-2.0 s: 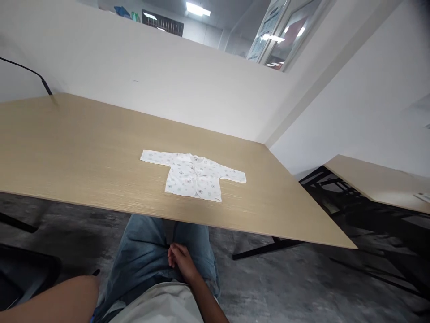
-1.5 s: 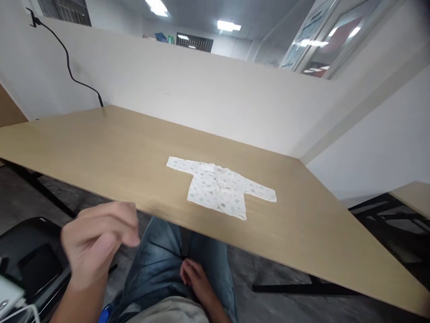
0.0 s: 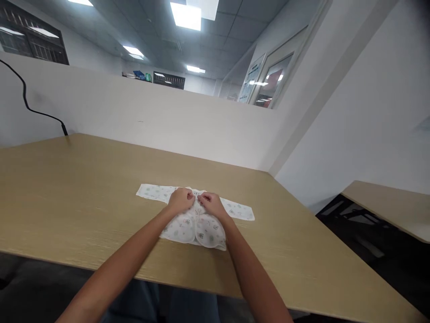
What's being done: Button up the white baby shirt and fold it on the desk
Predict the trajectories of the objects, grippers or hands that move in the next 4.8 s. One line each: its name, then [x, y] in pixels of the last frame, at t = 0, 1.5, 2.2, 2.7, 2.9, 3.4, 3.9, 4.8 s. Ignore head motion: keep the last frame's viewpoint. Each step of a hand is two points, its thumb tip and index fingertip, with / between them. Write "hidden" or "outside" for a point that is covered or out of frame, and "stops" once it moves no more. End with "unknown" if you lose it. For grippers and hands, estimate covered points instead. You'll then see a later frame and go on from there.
left hand: [192, 197]/[190, 202] [194, 207]/[194, 207] [192, 207]/[194, 208] [194, 207]/[194, 208] [193, 207]/[193, 208] stops
right hand: [200, 196]/[202, 203] [199, 208]/[197, 208] stops

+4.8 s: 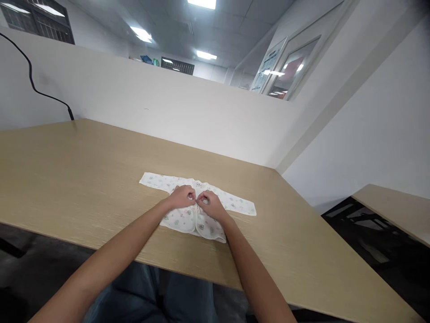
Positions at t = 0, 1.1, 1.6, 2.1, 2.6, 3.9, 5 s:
left hand: [193, 201]/[193, 201] [193, 200]/[193, 201] [192, 200]/[193, 202] [191, 212]/[191, 211] stops
right hand: [199, 201]/[199, 202] [200, 200]/[200, 201] [202, 202]/[198, 201] [198, 213]/[205, 217] [199, 212]/[202, 217] [201, 213]/[199, 215] [201, 214]/[199, 214]

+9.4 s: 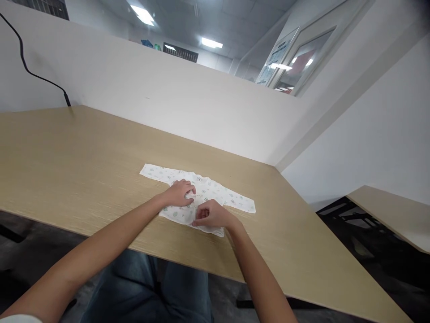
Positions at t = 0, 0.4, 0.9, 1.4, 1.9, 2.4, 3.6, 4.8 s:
white patterned baby shirt: [196, 202] [196, 203] [196, 203] [194, 201] [194, 200] [194, 198] [194, 187] [195, 187]
left hand: [192, 200]/[195, 195] [191, 200]/[197, 193] [197, 197]/[195, 188] [170, 174]/[169, 170] [159, 170]/[159, 168] [160, 161]/[160, 163] [150, 159]/[147, 167] [157, 166]/[151, 168]
right hand: [194, 225]/[201, 223] [196, 222]/[199, 223] [202, 198]/[201, 198] [221, 190]/[221, 185] [240, 195]/[239, 192] [244, 191]/[241, 191] [260, 187]/[252, 191] unknown

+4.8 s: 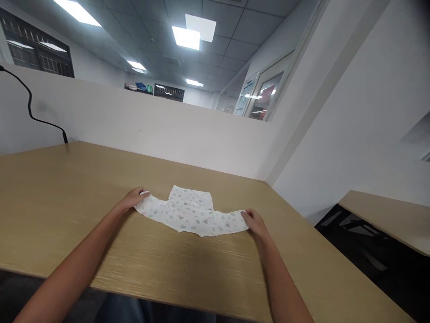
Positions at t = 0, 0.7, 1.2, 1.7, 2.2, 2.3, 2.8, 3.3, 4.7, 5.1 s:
white patterned baby shirt: [191, 213] [194, 211] [190, 210] [192, 211] [193, 213] [191, 214] [192, 215] [194, 223] [192, 239] [192, 238]
left hand: [152, 194]/[146, 197] [186, 203]/[184, 196] [192, 207]/[196, 214] [181, 201]/[182, 204] [179, 204]/[179, 198] [176, 202]/[176, 195] [177, 204]/[177, 203] [174, 205]/[178, 197] [164, 187]/[178, 193] [181, 226]/[178, 222]

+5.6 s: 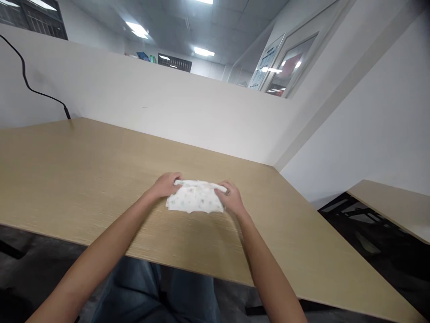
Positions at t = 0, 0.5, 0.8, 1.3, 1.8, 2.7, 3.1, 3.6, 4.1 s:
left hand: [180, 186]/[181, 184] [171, 195]/[176, 195] [177, 194]/[173, 195] [192, 194]/[183, 196] [195, 199]/[185, 197] [194, 198]/[185, 198] stops
right hand: [216, 190]/[216, 190] [218, 201]/[214, 200] [215, 202]/[214, 204] [205, 196]/[205, 200] [201, 200]/[202, 202] stops

